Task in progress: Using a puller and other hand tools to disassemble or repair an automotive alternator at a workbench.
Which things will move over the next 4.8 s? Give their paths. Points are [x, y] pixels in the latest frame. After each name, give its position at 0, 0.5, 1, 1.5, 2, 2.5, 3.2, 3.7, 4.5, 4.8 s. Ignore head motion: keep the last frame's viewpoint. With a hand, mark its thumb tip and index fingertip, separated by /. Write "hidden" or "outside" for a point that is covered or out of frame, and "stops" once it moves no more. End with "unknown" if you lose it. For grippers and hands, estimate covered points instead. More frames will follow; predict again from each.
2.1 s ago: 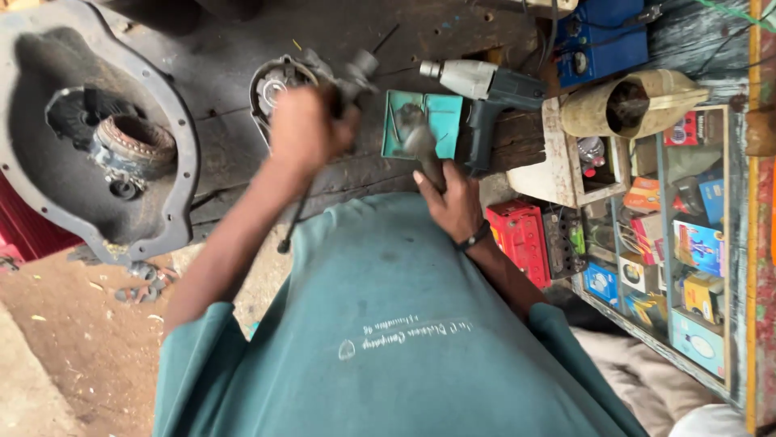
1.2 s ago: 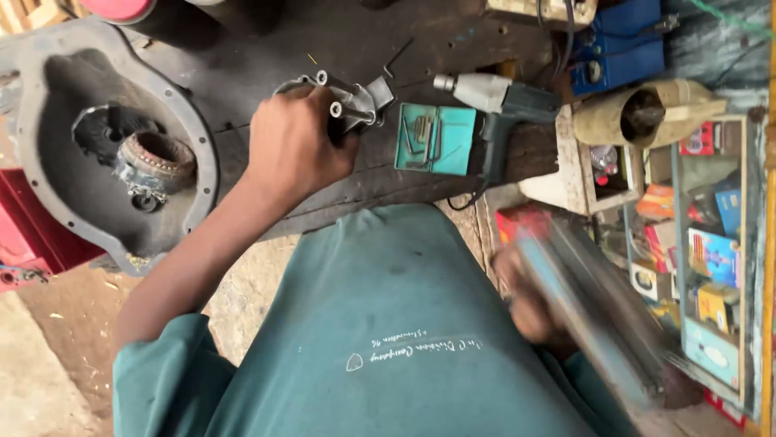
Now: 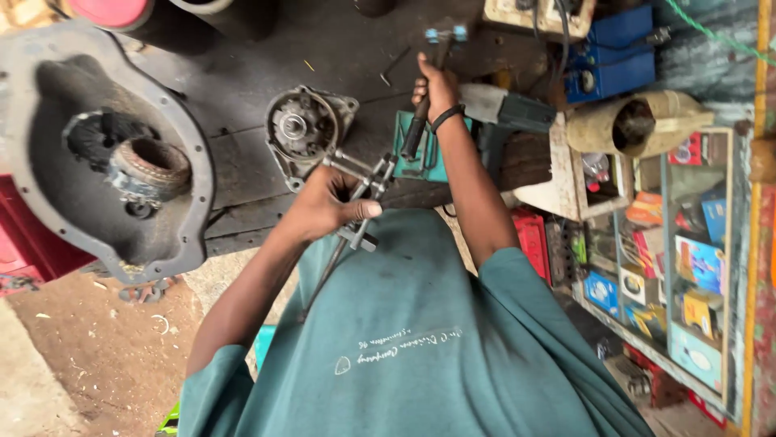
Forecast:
metal puller with long threaded rod: [367, 194] [343, 173] [365, 107] [306, 176] [316, 200] [340, 186] [244, 241] [236, 238] [280, 238] [256, 227]
hammer with blue-marked head: [434, 70] [412, 44] [408, 56] stops
L-shaped hex key: [393, 66] [393, 66] [393, 66] [393, 66] [402, 82] [412, 102] [401, 188] [390, 272] [376, 211] [370, 191]
long steel socket-head bolt: [352, 161] [326, 134] [331, 68] [269, 185] [278, 205] [314, 189] hidden hidden hidden hidden
long steel socket-head bolt: [349, 172] [322, 148] [316, 88] [283, 210] [295, 231] [334, 217] hidden hidden hidden hidden
left hand: [380, 211]/[356, 210] [348, 186]/[338, 184] [374, 123]/[369, 105] [348, 185]/[322, 161] [344, 216]/[319, 198] [342, 212]/[319, 176] [348, 211]/[351, 210] [353, 215]/[352, 208] [347, 215]/[342, 200] [368, 213]/[368, 214]
right hand: [420, 56]/[424, 66] [400, 58]/[403, 60] [397, 218]/[368, 195] [415, 94]/[420, 98] [408, 58]/[413, 56] [428, 108]/[421, 107] [391, 200]/[377, 201] [386, 222]/[379, 222] [398, 192]/[388, 174] [427, 194]/[397, 190]

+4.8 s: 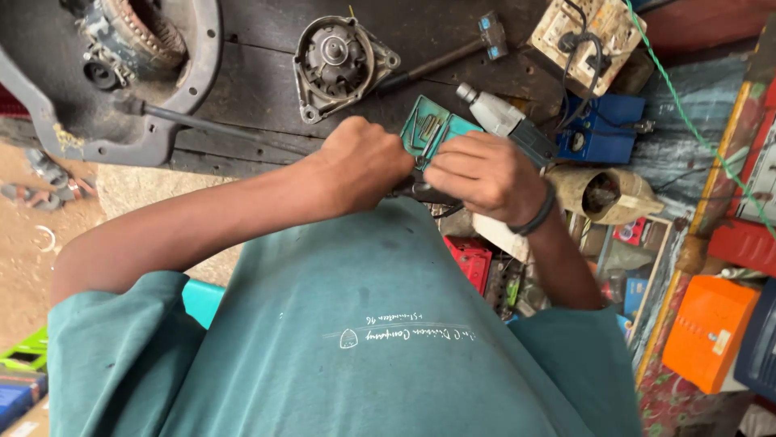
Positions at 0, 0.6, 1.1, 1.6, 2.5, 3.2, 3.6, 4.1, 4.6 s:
metal puller with long threaded rod: [261, 138] [308, 77] [395, 27] [385, 48] [366, 52] [336, 45] [329, 106] [326, 92] [380, 102]
L-shaped hex key: [414, 143] [419, 103] [423, 69] [440, 94] [422, 76] [385, 77] [402, 106] [392, 119] hidden
long steel socket-head bolt: hidden hidden hidden [413, 62] hidden hidden hidden [370, 92] hidden
long steel socket-head bolt: hidden hidden hidden [410, 79] hidden [339, 93] [342, 108] [346, 127] [356, 132]
left hand: [377, 176]/[376, 177] [379, 65]/[374, 43] [369, 84]/[364, 34] [377, 75]/[360, 44] [329, 61]/[333, 27] [298, 60]/[293, 38] [292, 47]/[290, 29] [321, 96]/[311, 50] [341, 83]/[332, 80]
right hand: [457, 170]/[436, 151] [435, 118]/[439, 102] [438, 86]/[442, 86] [440, 91]/[430, 98] [423, 92]/[400, 79] [404, 81]/[382, 70] [393, 107]/[374, 129] [376, 138]/[359, 119] [424, 136]/[422, 129]

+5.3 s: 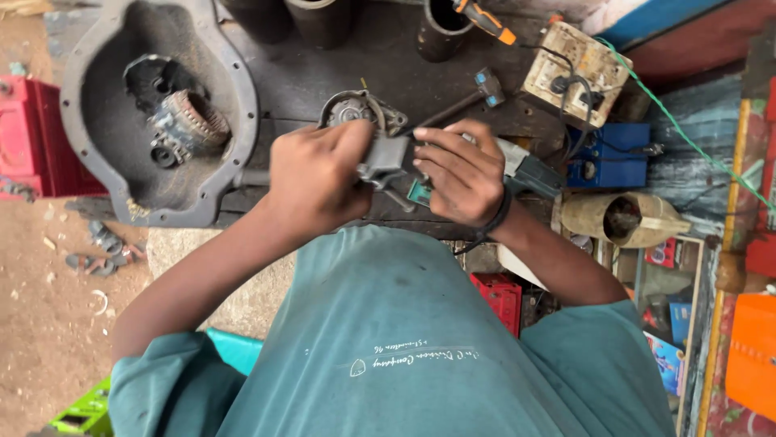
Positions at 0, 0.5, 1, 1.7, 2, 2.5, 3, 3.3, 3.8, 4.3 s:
metal puller with long threaded rod: [384, 158] [410, 227] [406, 156] [396, 235] [399, 231] [350, 139] [342, 157] [364, 198] [322, 172] [311, 181]
L-shaped hex key: hidden hidden hidden [422, 198] [436, 174] [463, 125] [414, 170] [416, 178] [418, 189] [415, 195]
long steel socket-head bolt: hidden hidden hidden hidden hidden [392, 160] [378, 175] [384, 179] [391, 186] [392, 175]
long steel socket-head bolt: [395, 197] hidden hidden hidden hidden [366, 169] [356, 185] [378, 220] [346, 197] [334, 195]
left hand: [361, 189]/[362, 150] [388, 177]/[385, 177] [383, 150]/[381, 133] [388, 157]/[387, 179] [389, 160]/[390, 180] [372, 167]/[368, 138] [356, 178]/[354, 161] [365, 198]/[355, 175] [337, 174]/[329, 163] [332, 184]/[319, 177]
right hand: [427, 168]/[421, 162] [423, 204]/[421, 214] [412, 171]/[413, 162] [437, 197]/[431, 188] [430, 208]/[412, 210] [433, 161]/[430, 160] [428, 176]/[413, 177] [405, 183]/[390, 205] [402, 193]/[411, 197] [402, 175]/[416, 177]

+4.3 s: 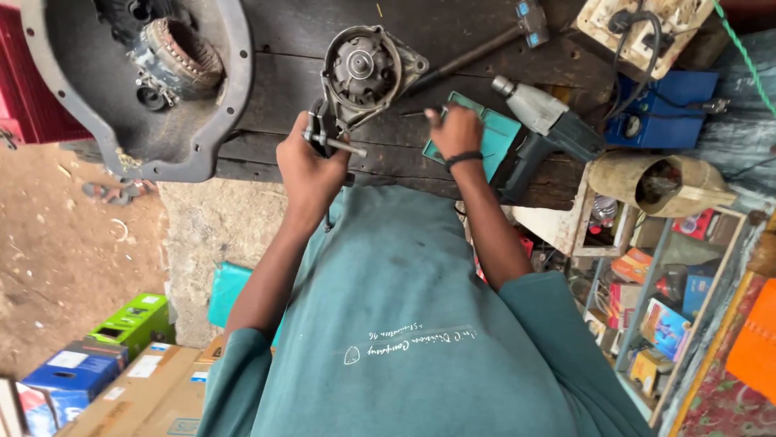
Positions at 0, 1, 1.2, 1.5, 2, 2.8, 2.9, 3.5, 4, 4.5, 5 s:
metal puller with long threaded rod: [320, 131] [358, 147] [361, 149] [388, 119] [424, 138] [420, 158] [424, 165] [403, 99] [437, 214] [397, 111] [352, 68]
L-shaped hex key: [441, 153] [429, 181] [432, 190] [438, 186] [446, 181] hidden hidden hidden [471, 222] [440, 194] [410, 165]
long steel socket-head bolt: [347, 148] [392, 173] [396, 180] [405, 159] [417, 169] [417, 166] [417, 166] [417, 163] [419, 162] [420, 162] [389, 113]
left hand: [345, 135]/[329, 127] [385, 124]/[364, 130] [390, 125]/[371, 127] [378, 143]/[380, 110] [398, 129]/[399, 115] [391, 131]/[394, 115] [393, 139]/[397, 120] [405, 135]/[405, 89] [418, 150]/[424, 144] [392, 126]/[384, 91] [352, 83]/[337, 43]
right hand: [426, 115]/[442, 119] [442, 185]/[416, 197] [440, 190]/[422, 187] [438, 187]/[440, 178] [437, 189]/[427, 197] [423, 178]/[423, 180] [426, 185]/[419, 195] [445, 188]/[437, 195] [436, 208]/[418, 216] [446, 148]/[446, 142] [422, 174]/[421, 162]

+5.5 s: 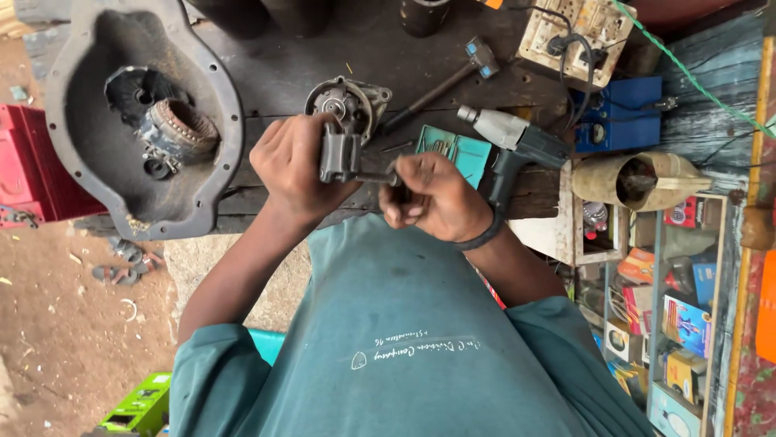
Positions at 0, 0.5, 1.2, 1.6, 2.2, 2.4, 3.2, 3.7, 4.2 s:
metal puller with long threaded rod: [339, 157] [355, 143] [369, 173] [364, 165] [367, 207] [367, 208] [386, 204] [392, 213] [361, 202]
L-shaped hex key: [398, 192] [412, 198] [417, 189] [413, 212] [420, 210] [419, 211] [433, 220] [426, 224] [433, 215]
long steel socket-head bolt: [376, 178] [385, 177] [388, 191] [387, 189] [397, 212] [393, 213] [409, 219] [412, 219] [395, 214]
left hand: [366, 148]/[334, 120] [353, 165]/[339, 136] [367, 178]/[352, 150] [370, 189]/[348, 165] [384, 221]/[365, 187] [382, 220]/[367, 185] [388, 227]/[393, 176] [405, 233]/[391, 192] [382, 219]/[367, 176]
right hand: [415, 159]/[398, 192] [395, 173]/[399, 163] [402, 198]/[394, 220] [394, 189]/[404, 182] [414, 207]/[406, 225] [409, 217]/[403, 230] [430, 240]/[425, 256] [441, 220]/[417, 209] [443, 216]/[418, 221]

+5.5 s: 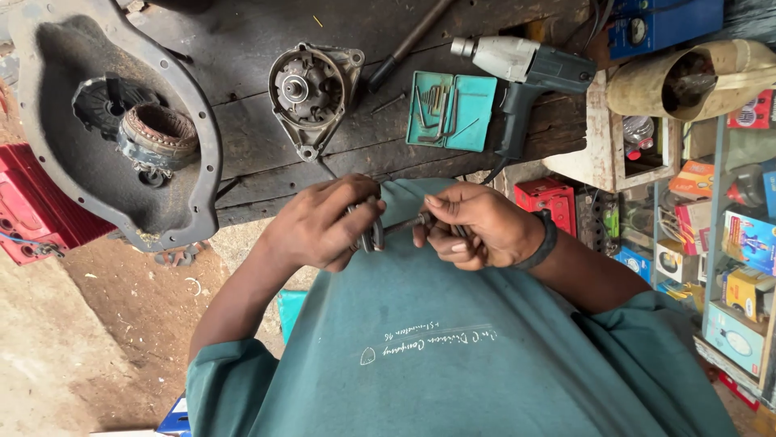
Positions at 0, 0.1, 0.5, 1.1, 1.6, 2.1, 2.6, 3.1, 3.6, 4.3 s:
metal puller with long threaded rod: [370, 228] [375, 234] [379, 234] [320, 212] [371, 153] [300, 193] [364, 151] [310, 182] [379, 154] [318, 130]
long steel socket-head bolt: [406, 225] [409, 229] [410, 223] [368, 243] [361, 229] [353, 212] [356, 218] [359, 224] [411, 169] [363, 159]
left hand: [368, 223]/[376, 198] [370, 239]/[384, 211] [380, 238]/[381, 203] [349, 261]/[348, 182] [351, 194]/[357, 131] [324, 205]/[317, 127] [344, 188]/[351, 113] [331, 216]/[329, 145] [351, 177]/[373, 133] [340, 173]/[317, 110]
right hand: [434, 193]/[428, 239] [434, 200]/[430, 244] [431, 193]/[416, 232] [387, 281]/[390, 224] [395, 182]/[404, 185] [436, 241]/[418, 179] [404, 146]/[411, 150] [423, 292]/[433, 216] [423, 153]/[421, 154] [434, 164]/[441, 161]

